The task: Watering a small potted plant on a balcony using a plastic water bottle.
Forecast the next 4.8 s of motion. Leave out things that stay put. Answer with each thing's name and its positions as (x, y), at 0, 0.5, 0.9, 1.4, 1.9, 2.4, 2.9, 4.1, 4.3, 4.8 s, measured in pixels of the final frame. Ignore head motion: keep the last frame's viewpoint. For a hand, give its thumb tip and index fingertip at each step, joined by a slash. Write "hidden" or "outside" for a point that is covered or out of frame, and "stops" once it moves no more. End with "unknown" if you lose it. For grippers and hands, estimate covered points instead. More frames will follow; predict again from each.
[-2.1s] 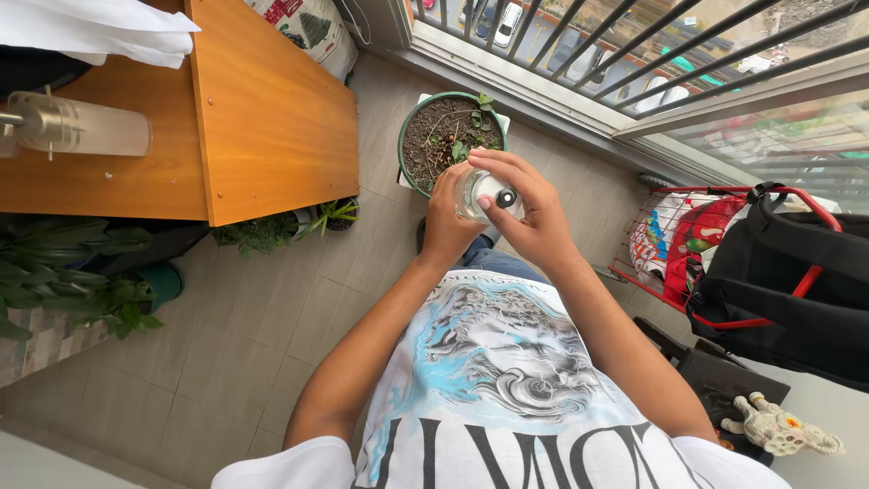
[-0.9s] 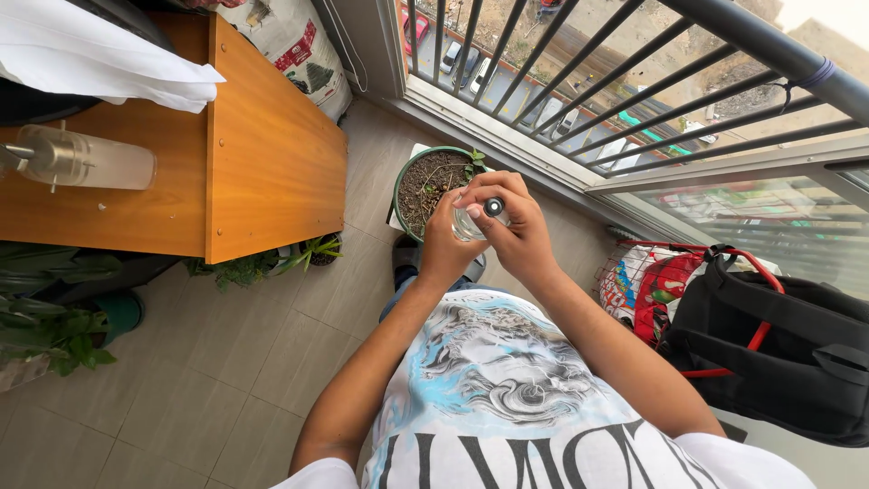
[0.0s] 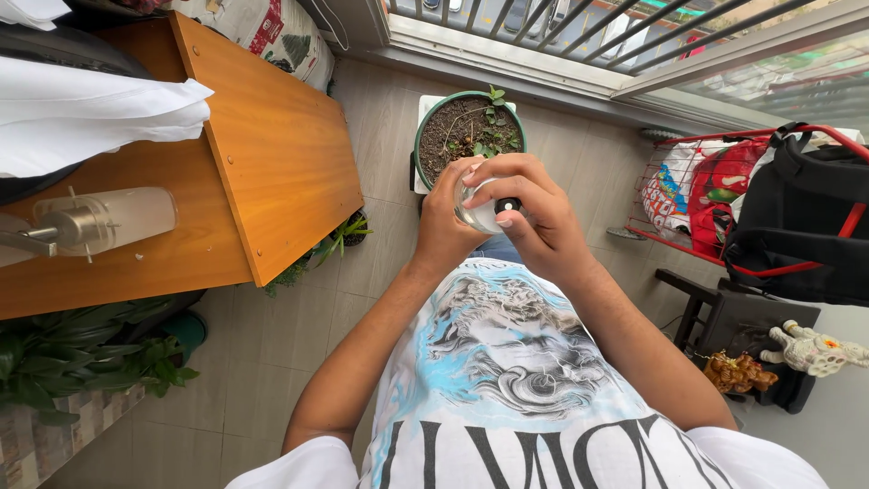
clear plastic water bottle with white cap: (486, 205) (475, 206) (472, 217) (471, 228) (478, 222) (489, 194) (509, 198) (534, 184) (536, 184) (516, 172)
left hand: (509, 215)/(481, 161) (497, 223)/(476, 169) (498, 224)/(480, 177) (501, 234)/(478, 183) (501, 240)/(475, 183) (503, 227)/(484, 189) (485, 224)/(467, 198) (395, 261)/(380, 253) (398, 257)/(383, 244) (482, 229)/(471, 191)
right hand: (497, 212)/(474, 204) (485, 215)/(469, 203) (467, 237)/(472, 218) (471, 254)/(471, 233) (466, 272)/(458, 187) (462, 223)/(502, 160) (486, 207)/(506, 160) (511, 194)/(524, 140) (509, 191)/(526, 138) (492, 182)/(527, 135)

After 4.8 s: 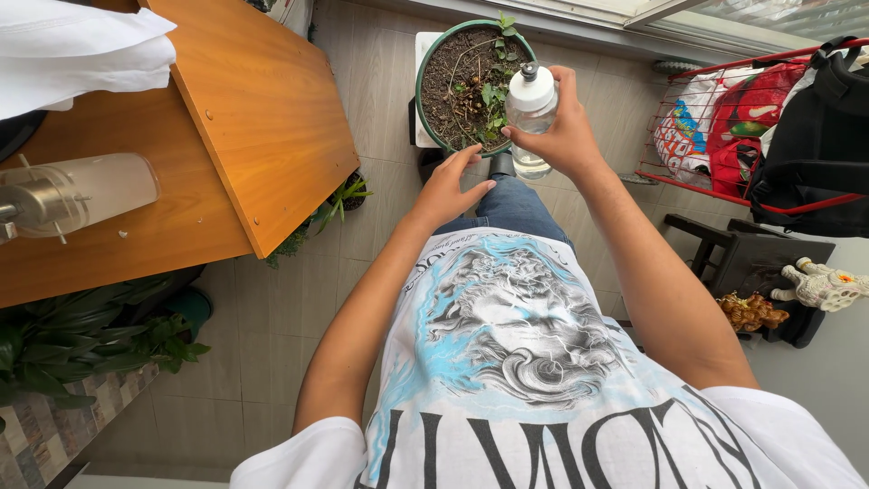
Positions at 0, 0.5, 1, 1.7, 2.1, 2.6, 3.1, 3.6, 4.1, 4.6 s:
clear plastic water bottle with white cap: (531, 118) (515, 132) (508, 153) (513, 129) (517, 127) (513, 89) (511, 88) (507, 89) (506, 90) (496, 116)
left hand: (493, 185)/(480, 144) (529, 156)/(507, 86) (513, 179)/(509, 128) (526, 147)/(502, 107) (522, 163)/(514, 103) (523, 111)/(507, 68) (518, 103)/(496, 69) (517, 128)/(513, 74) (515, 134)/(504, 80) (509, 150)/(502, 101)
right hand: (503, 131)/(543, 73) (492, 164)/(527, 91) (490, 170)/(496, 137) (490, 114)/(508, 101) (493, 154)/(495, 105) (486, 97)/(498, 70) (485, 86)/(500, 64) (480, 108)/(485, 44) (480, 103)/(495, 45) (525, 120)/(523, 87)

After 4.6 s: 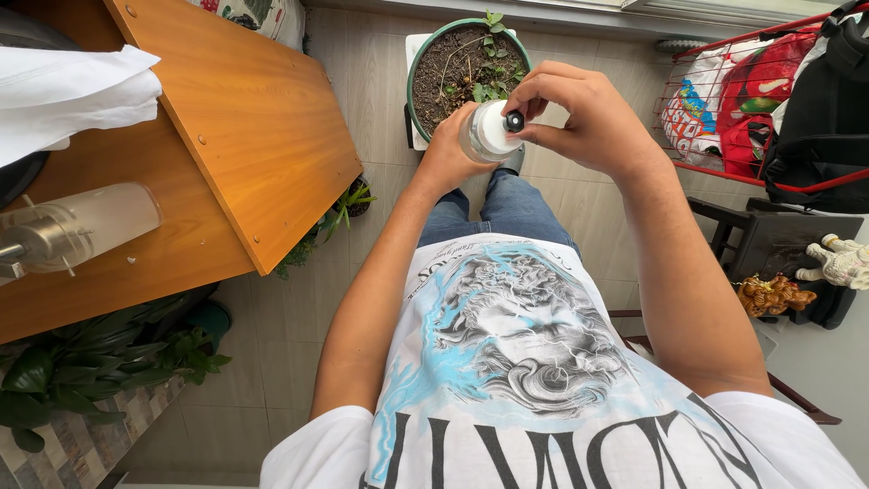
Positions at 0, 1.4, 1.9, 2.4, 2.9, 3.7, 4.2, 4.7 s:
clear plastic water bottle with white cap: (490, 132) (486, 138) (479, 148) (482, 148) (482, 145) (484, 136) (520, 133) (547, 137)
left hand: (507, 162)/(497, 112) (501, 167)/(485, 112) (495, 176)/(479, 123) (498, 177)/(484, 121) (498, 174)/(484, 119) (509, 165)/(484, 112) (537, 164)/(517, 130) (549, 173)/(539, 129)
right hand: (519, 138)/(514, 106) (506, 152)/(505, 120) (505, 159)/(500, 131) (508, 158)/(500, 128) (506, 155)/(503, 127) (505, 155)/(528, 61) (494, 158)/(540, 83) (524, 141)/(556, 83)

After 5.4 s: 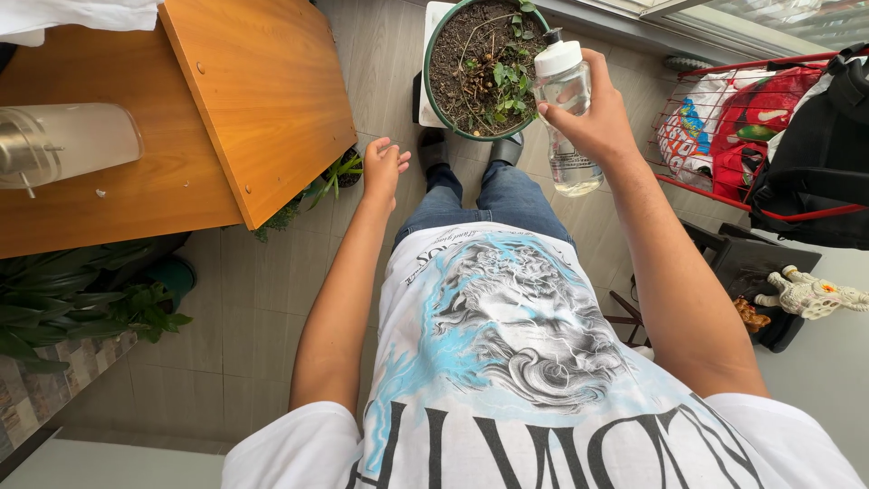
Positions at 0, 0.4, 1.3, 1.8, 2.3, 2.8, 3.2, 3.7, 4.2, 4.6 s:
clear plastic water bottle with white cap: (568, 115) (573, 118) (581, 120) (584, 118) (605, 117) (629, 108) (634, 94) stops
left hand: (395, 148)/(389, 138) (395, 176)/(380, 161) (392, 199)/(384, 187) (393, 198)/(385, 186) (391, 200)/(383, 188) stops
right hand: (543, 109)/(571, 57) (549, 110)/(578, 57) (562, 105)/(592, 58) (564, 104)/(591, 55) (580, 104)/(611, 41) (593, 118)/(614, 36) (595, 114)/(606, 21) (581, 113)/(589, 17) (586, 118)/(592, 22) (588, 120)/(596, 26)

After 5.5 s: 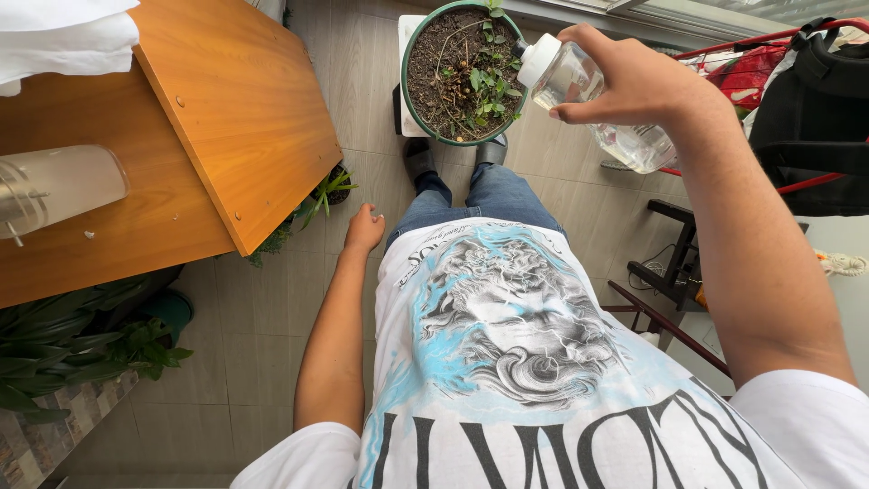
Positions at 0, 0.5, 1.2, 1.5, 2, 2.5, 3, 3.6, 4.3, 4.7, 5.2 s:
clear plastic water bottle with white cap: (596, 103) (551, 110) (533, 120) (551, 127) (577, 95) (635, 91) (644, 75) (570, 53) (524, 46) (538, 30) (558, 37)
left hand: (381, 218)/(373, 207) (466, 174)/(456, 133) (535, 161)/(500, 47) (544, 166)/(554, 79) (570, 112)/(562, 70) (612, 139)/(603, 61) (631, 133)/(614, 56) (573, 83)/(527, 47) (557, 74)/(490, 29) (559, 76)/(497, 19) (574, 71)/(510, 18)
right hand: (561, 118)/(559, 43) (534, 124)/(567, 44) (530, 167)/(537, 70) (531, 174)/(540, 85) (558, 99)/(577, 70) (644, 144)/(670, 30) (655, 106)/(728, 20) (559, 52)/outside (541, 69)/outside (556, 49)/outside (530, 87)/outside

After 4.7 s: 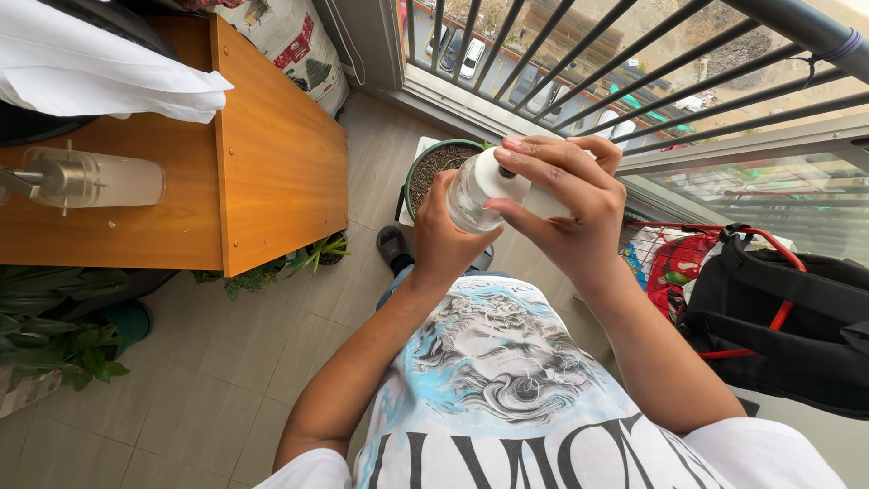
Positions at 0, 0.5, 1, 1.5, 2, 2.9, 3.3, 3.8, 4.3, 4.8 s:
clear plastic water bottle with white cap: (485, 190) (501, 197) (504, 216) (505, 193) (498, 180) (462, 184) (438, 173) (431, 170) (438, 186) (447, 182)
left hand: (504, 221)/(465, 174) (517, 221)/(475, 175) (509, 234)/(500, 185) (510, 211)/(494, 169) (510, 221)/(494, 159) (478, 220)/(463, 165) (458, 205)/(438, 162) (460, 198)/(443, 160) (461, 209)/(454, 170) (444, 206)/(452, 154)
right hand: (486, 207)/(504, 153) (469, 226)/(498, 143) (481, 248)/(486, 213) (481, 211)/(489, 187) (534, 165)/(480, 114) (554, 152)/(490, 149) (566, 153)/(498, 149) (562, 155)/(499, 151) (483, 215)/(470, 179) (447, 244)/(453, 188)

